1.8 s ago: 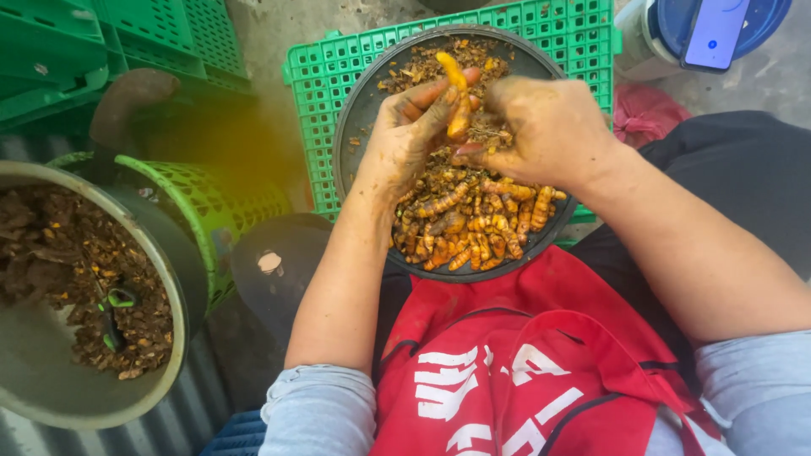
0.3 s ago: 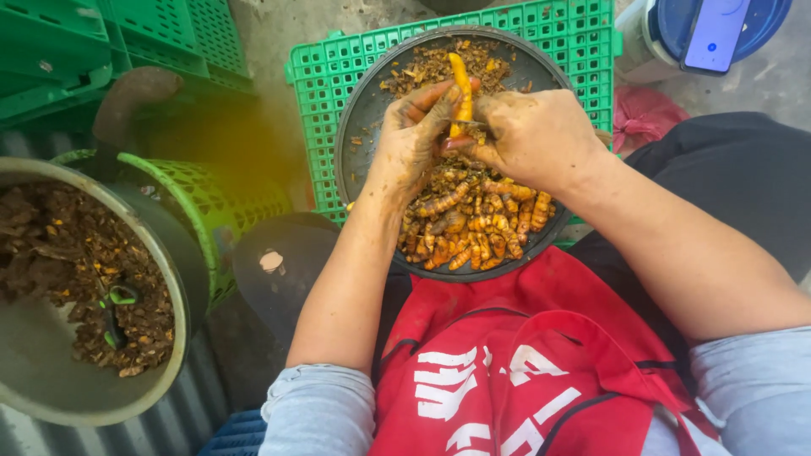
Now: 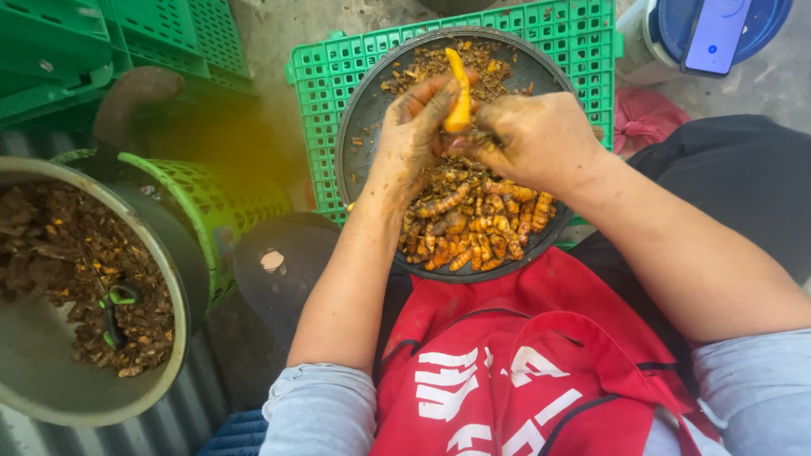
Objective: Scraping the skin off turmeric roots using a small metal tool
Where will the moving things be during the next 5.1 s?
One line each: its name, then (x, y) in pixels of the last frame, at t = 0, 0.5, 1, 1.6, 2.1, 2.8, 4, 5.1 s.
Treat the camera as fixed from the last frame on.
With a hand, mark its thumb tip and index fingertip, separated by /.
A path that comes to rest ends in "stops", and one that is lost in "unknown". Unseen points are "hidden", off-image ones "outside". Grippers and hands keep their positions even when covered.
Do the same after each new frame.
small wooden-handled knife: (479, 124) (487, 106) (485, 105) (486, 110) (483, 120) (486, 101) (480, 105) (477, 131)
left hand: (457, 92)/(468, 85) (462, 98)/(480, 83) (456, 96)/(474, 79) (452, 92)/(456, 71) (446, 86)/(449, 71) (453, 96)/(466, 89) (445, 90)/(442, 86) (453, 96)/(461, 64)
right hand: (455, 146)/(486, 126) (451, 152)/(500, 105) (450, 153)/(490, 98) (452, 142)/(499, 111) (460, 151)/(481, 125) (451, 156)/(502, 102) (465, 140)/(497, 104) (460, 148)/(497, 122)

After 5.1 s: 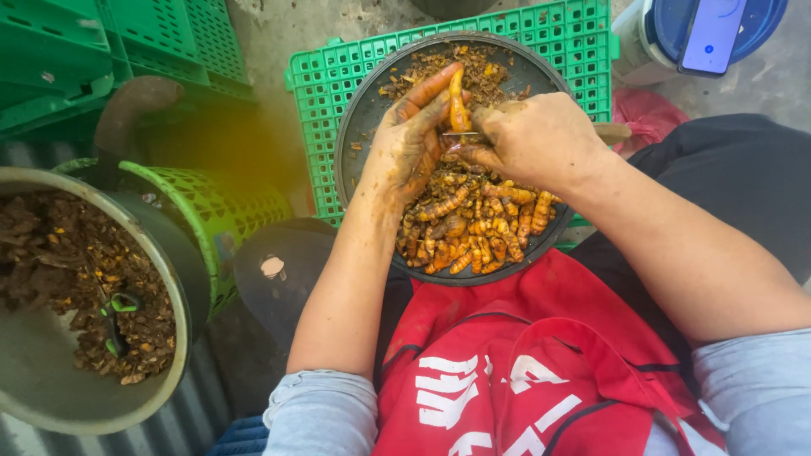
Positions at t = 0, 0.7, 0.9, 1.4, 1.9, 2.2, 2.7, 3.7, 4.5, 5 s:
small wooden-handled knife: (474, 134) (480, 101) (475, 97) (476, 99) (480, 115) (470, 117) (470, 122) (519, 141) (588, 158) (564, 151)
left hand: (449, 100)/(457, 68) (446, 99)/(456, 69) (447, 102)/(457, 68) (447, 103)/(460, 69) (440, 99)/(454, 69) (441, 97)/(454, 70) (434, 97)/(449, 70) (440, 90)/(426, 68) (422, 96)/(400, 51) (451, 196)/(452, 172)
right hand: (457, 151)/(494, 126) (479, 112)/(500, 103) (458, 144)/(493, 103) (456, 147)/(490, 104) (454, 145)/(494, 115) (454, 147)/(486, 118) (461, 141)/(483, 118) (455, 163)/(483, 150) (495, 201)/(514, 174) (508, 176)/(531, 156)

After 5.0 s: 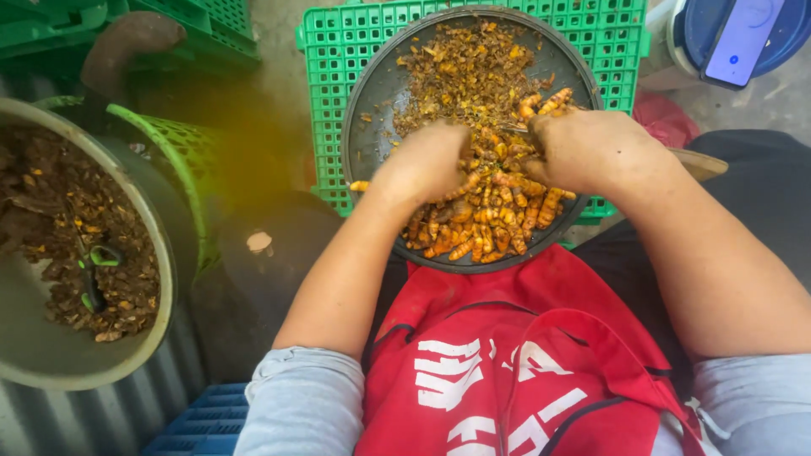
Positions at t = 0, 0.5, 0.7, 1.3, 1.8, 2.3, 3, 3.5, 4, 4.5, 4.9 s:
small wooden-handled knife: (583, 144) (527, 124) (516, 102) (495, 114) hidden hidden (491, 57) (470, 91) (451, 121) (488, 68) (496, 52)
long ridged turmeric root: hidden (455, 153) (465, 126) (459, 115) (449, 110) (451, 108) (462, 88) (459, 97) (459, 99) (462, 99) (465, 95)
left hand: (460, 180)/(463, 155) (460, 151)/(468, 143) (451, 86)/(459, 72) (466, 55)/(485, 68) (461, 60)/(475, 61) (459, 53)/(476, 60) (460, 68)/(463, 38) (405, 50)/(471, 56) (393, 51)/(464, 66) (399, 48)/(471, 59) (408, 41)/(478, 51)
right hand: (523, 165)/(548, 147) (529, 157)/(553, 144) (506, 147)/(539, 113) (466, 158)/(508, 131) (448, 201)/(484, 163) (452, 177)/(492, 132) (497, 85)/(503, 83) (495, 121)/(505, 104) (461, 151)/(470, 133) (487, 95)/(508, 86) (497, 74)/(514, 69)

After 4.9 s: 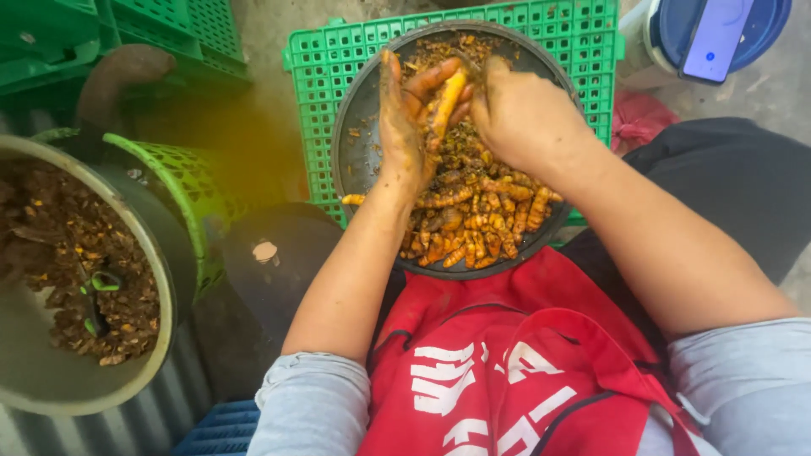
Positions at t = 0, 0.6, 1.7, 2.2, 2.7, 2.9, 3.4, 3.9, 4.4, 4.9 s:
small wooden-handled knife: (471, 66) (446, 120) (440, 128) (457, 83) (436, 134) (463, 76) (461, 83) (460, 89) (477, 57) (513, 107)
long ridged turmeric root: (445, 109) (436, 110) (427, 109) (435, 107) (418, 112) (429, 109) (446, 98) (444, 106) (444, 104) (464, 102)
left hand: (385, 61)/(454, 65) (363, 73)/(448, 68) (353, 72)/(438, 67) (387, 62)/(447, 59) (352, 73)/(436, 63) (356, 63)/(449, 58) (443, 131)/(460, 52) (441, 135)/(459, 64) (429, 131)/(458, 65) (473, 140)/(459, 41)
right hand: (473, 87)/(490, 81) (453, 147)/(458, 136) (447, 154)/(459, 141) (462, 111)/(469, 83) (443, 158)/(453, 147) (463, 103)/(467, 80) (469, 109)/(475, 84) (462, 105)/(471, 99) (482, 83)/(490, 61) (471, 75)/(483, 71)

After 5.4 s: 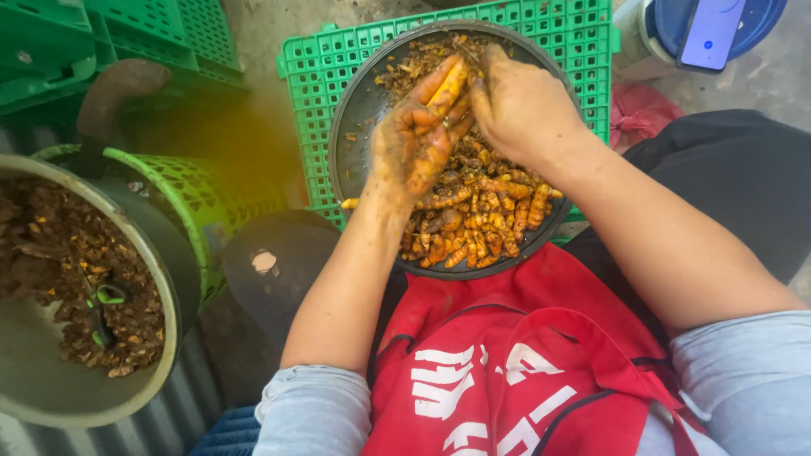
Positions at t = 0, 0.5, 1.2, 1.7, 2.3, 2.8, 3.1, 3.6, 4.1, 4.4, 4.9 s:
small wooden-handled knife: (473, 63) (451, 107) (450, 115) (472, 76) (465, 75) (457, 92) (454, 96) (454, 83) (451, 102) (450, 98) (464, 73)
left hand: (435, 118)/(455, 64) (433, 128)/(444, 70) (441, 126)/(446, 67) (442, 127)/(449, 69) (424, 110)/(437, 54) (422, 113)/(441, 59) (422, 115)/(442, 64) (423, 115)/(435, 62) (424, 120)/(435, 68) (427, 122)/(435, 74) (441, 118)/(446, 56)
right hand: (473, 81)/(489, 71) (460, 118)/(465, 120) (458, 126)/(466, 118) (472, 91)/(487, 84) (469, 96)/(483, 92) (459, 111)/(468, 103) (456, 114)/(463, 100) (453, 107)/(466, 85) (455, 118)/(465, 109) (456, 116)/(466, 108) (469, 93)/(476, 96)

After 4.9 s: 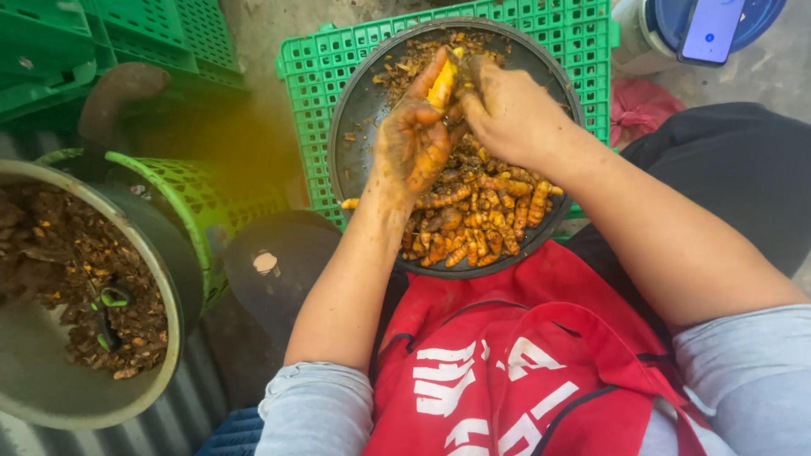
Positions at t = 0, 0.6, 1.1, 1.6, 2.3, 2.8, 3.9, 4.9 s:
small wooden-handled knife: (461, 71) (436, 118) (465, 89) (470, 65) (459, 95) (465, 87) (441, 101) (449, 110)
left hand: (439, 116)/(444, 54) (421, 119)/(441, 63) (437, 126)/(447, 63) (428, 97)/(454, 72) (425, 83)/(448, 77) (410, 76)/(456, 64) (412, 83)/(434, 110) (430, 81)/(446, 68)
right hand: (467, 90)/(474, 94) (442, 147)/(452, 123) (467, 102)/(483, 95) (475, 91)/(483, 95) (468, 117)/(477, 109) (470, 105)/(480, 93) (447, 116)/(458, 110) (458, 132)/(470, 123)

